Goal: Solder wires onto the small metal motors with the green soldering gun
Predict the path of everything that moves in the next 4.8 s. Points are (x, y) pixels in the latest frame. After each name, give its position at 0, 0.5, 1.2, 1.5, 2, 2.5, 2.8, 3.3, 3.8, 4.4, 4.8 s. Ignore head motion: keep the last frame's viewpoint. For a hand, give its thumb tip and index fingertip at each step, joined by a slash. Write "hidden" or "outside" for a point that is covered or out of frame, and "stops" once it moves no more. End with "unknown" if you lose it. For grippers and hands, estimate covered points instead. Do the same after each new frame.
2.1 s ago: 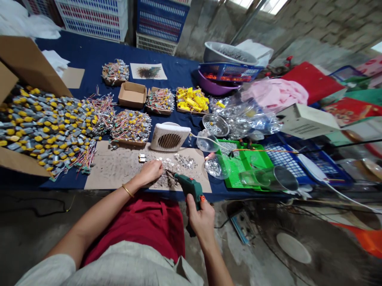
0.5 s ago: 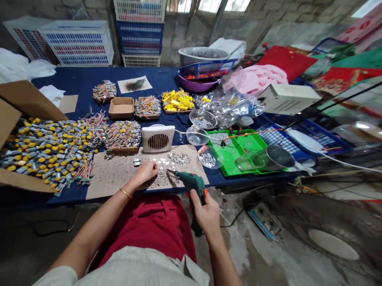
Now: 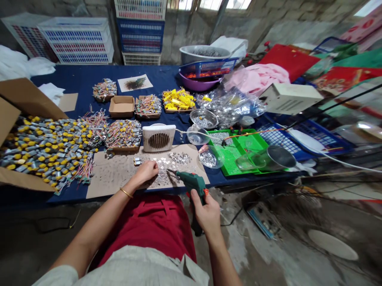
green soldering gun: (194, 183) (203, 186) (177, 176) (168, 172) (161, 173) (160, 172) (159, 173) (167, 176) (172, 180) (175, 179) (168, 158)
left hand: (156, 169)/(157, 171) (142, 171)/(143, 173) (136, 174)/(135, 175) (132, 169)/(134, 169) (132, 165)/(134, 166) (132, 164)/(134, 166) (132, 164)/(134, 166) (132, 165)/(133, 167) (131, 165)/(133, 167) (134, 175)/(134, 175) (130, 161)/(132, 163)
right hand: (192, 190)/(191, 194) (201, 189)/(196, 200) (177, 180)/(176, 191) (167, 177)/(171, 191) (160, 178)/(163, 189) (158, 177)/(162, 189) (156, 179)/(157, 180) (164, 182)/(165, 187) (170, 186)/(169, 190) (173, 185)/(172, 190) (168, 162)/(172, 175)

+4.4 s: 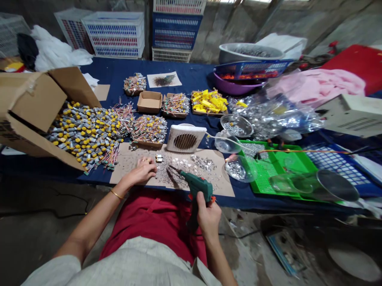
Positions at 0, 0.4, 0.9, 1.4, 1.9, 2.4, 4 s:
green soldering gun: (199, 187) (196, 164) (189, 156) (187, 156) (191, 154) hidden (224, 183)
small metal motor: (159, 160) (159, 160) (159, 160) (159, 160) (159, 160) (159, 160) (149, 121)
left hand: (155, 173)/(155, 173) (153, 159)/(154, 161) (154, 159)/(155, 161) (154, 159)/(155, 161) (154, 159)/(156, 161) (153, 160)/(155, 162) (146, 119)/(147, 118)
right hand: (198, 192)/(193, 197) (196, 168)/(197, 182) (190, 159)/(196, 172) (187, 159)/(196, 169) (190, 158)/(200, 168) unknown

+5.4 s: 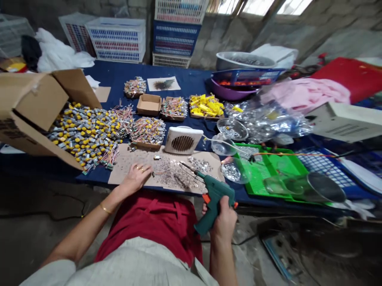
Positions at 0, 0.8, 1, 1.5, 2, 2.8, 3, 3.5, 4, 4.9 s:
green soldering gun: (216, 191) (206, 174) (200, 164) (203, 170) (201, 170) (214, 179) (218, 182) (240, 203) (251, 213) (240, 203)
thin silver wire: hidden hidden hidden hidden (182, 177) hidden hidden hidden (195, 198) (196, 194)
left hand: (148, 171)/(154, 168) (168, 172)/(166, 174) (175, 176)/(172, 175) (182, 182)/(181, 180) (180, 179)/(179, 179) (173, 169)/(170, 171) (174, 167)/(171, 170) (190, 181)/(185, 183) (196, 185)/(191, 188) (193, 181)/(191, 186)
right hand: (225, 193)/(210, 199) (218, 174)/(204, 169) (214, 164)/(203, 155) (217, 170)/(203, 161) (214, 172)/(200, 164) unknown

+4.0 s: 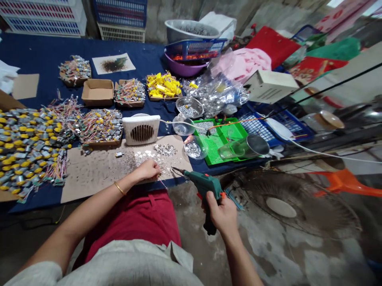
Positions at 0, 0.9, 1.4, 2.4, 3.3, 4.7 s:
green soldering gun: (207, 185) (198, 178) (197, 179) (198, 181) (196, 179) (166, 163)
left hand: (162, 171)/(158, 175) (160, 167)/(159, 173) (160, 167)/(159, 172) (160, 168)/(159, 173) (143, 163)/(142, 167) (139, 169)/(137, 173)
right hand: (205, 190)/(204, 205) (197, 184)/(198, 195) (195, 184)/(197, 195) (196, 186)/(196, 192) (200, 179)/(189, 185) (178, 161)/(166, 159)

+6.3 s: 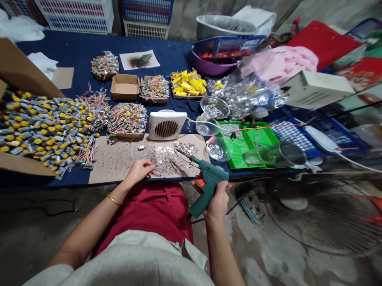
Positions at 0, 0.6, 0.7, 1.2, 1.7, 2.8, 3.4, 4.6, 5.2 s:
green soldering gun: (212, 176) (193, 180) (191, 179) (187, 177) (183, 177) (188, 178) (189, 179) hidden (183, 167)
left hand: (157, 166)/(154, 169) (155, 163)/(154, 167) (154, 163)/(154, 167) (154, 163)/(154, 167) (154, 164)/(153, 168) (154, 164)/(154, 168) (154, 165)/(153, 168) (151, 163)/(149, 165) (134, 161)/(135, 164)
right hand: (225, 179)/(208, 172) (190, 187)/(191, 196) (189, 186)/(190, 194) (185, 184)/(186, 191) (180, 185)/(180, 186) (186, 187)/(186, 186) (187, 188)/(187, 191) unknown

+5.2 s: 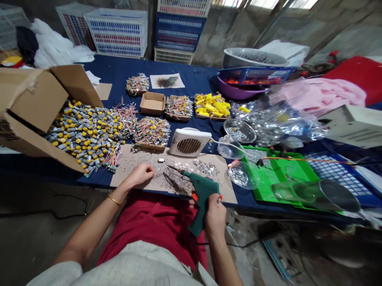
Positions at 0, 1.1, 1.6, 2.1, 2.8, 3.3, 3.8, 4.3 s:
green soldering gun: (204, 189) hidden (179, 166) (194, 173) (186, 178) (183, 178) (181, 182) (185, 183)
left hand: (153, 173)/(153, 177) (158, 175)/(157, 177) (160, 174)/(161, 175) (155, 165)/(156, 167) stops

